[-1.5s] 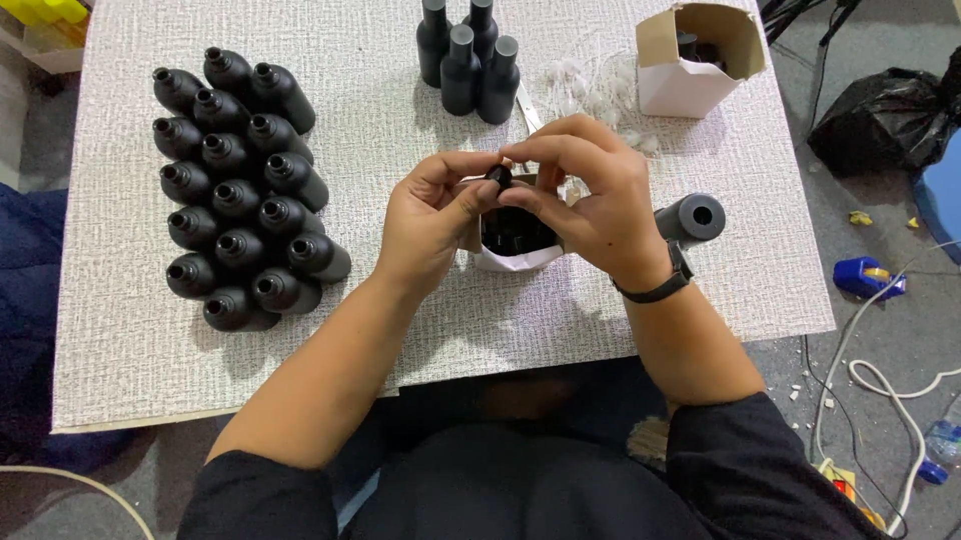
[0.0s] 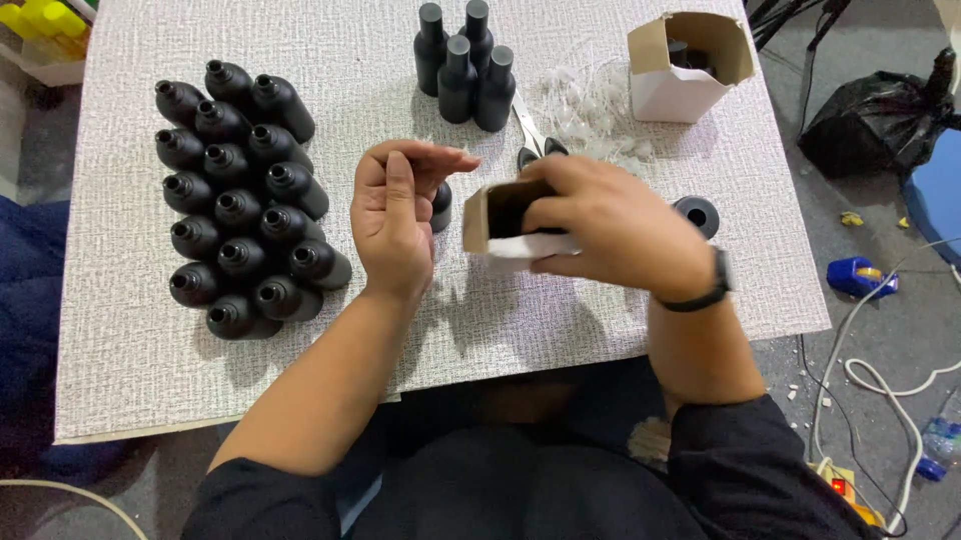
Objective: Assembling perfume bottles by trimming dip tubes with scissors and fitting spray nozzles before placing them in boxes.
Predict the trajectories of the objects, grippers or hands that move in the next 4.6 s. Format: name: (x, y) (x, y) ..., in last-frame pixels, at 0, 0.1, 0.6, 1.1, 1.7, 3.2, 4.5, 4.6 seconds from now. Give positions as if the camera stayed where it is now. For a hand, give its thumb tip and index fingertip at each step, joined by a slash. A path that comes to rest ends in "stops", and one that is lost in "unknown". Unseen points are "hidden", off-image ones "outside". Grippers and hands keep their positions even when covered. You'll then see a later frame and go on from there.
open white cardboard box of black nozzles: (520, 224) (567, 198) (721, 161) (718, 154) stops
black perfume bottle with pump: (438, 206) (438, 206) (438, 206) (438, 206) (438, 206) (451, 170) (455, 178) (454, 179)
small black spray nozzle: hidden hidden hidden (424, 176) (461, 181) (504, 135) (499, 142) (498, 144)
left hand: (391, 161)/(423, 152) (394, 160)/(429, 153) (400, 160)/(420, 154) (433, 185)/(419, 166) (485, 201)/(465, 165) (483, 175)/(458, 143) (493, 190)/(472, 150) (492, 192)/(471, 152)
right hand: (535, 267)/(537, 234) (568, 241)/(566, 196) (722, 204)/(723, 166) (737, 176)/(771, 123) (471, 178)/(458, 156) (519, 134)/(499, 119) (515, 139)/(497, 129) (515, 137)/(495, 131)

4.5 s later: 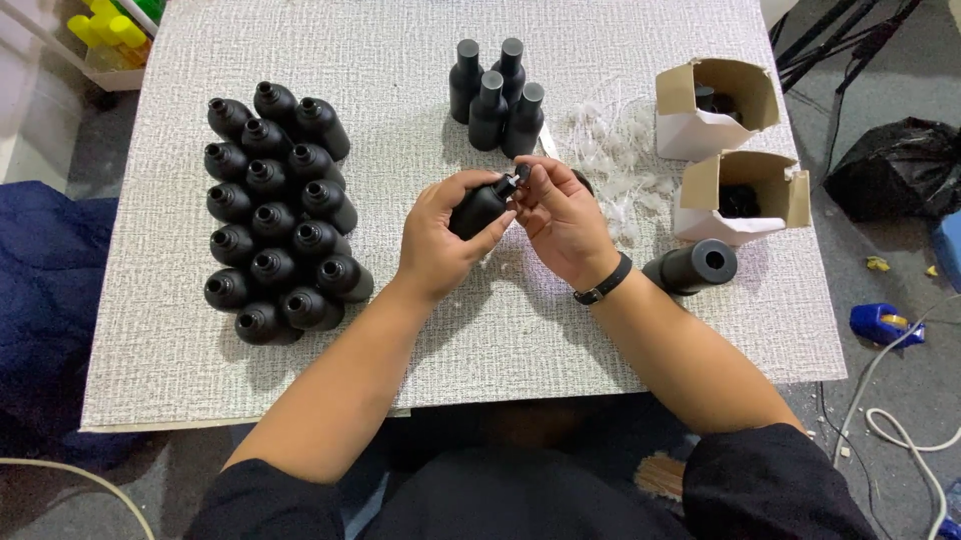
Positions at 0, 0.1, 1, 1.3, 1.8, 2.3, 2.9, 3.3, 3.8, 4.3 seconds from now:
right hand: (538, 171)/(522, 160) (539, 169)/(520, 162) (539, 167)/(522, 171) (538, 167)/(527, 174) (535, 168)/(529, 179) (534, 164)/(521, 180) (528, 164)/(517, 184) (528, 169)/(526, 187) (520, 169)/(515, 180) (524, 174)/(509, 162)

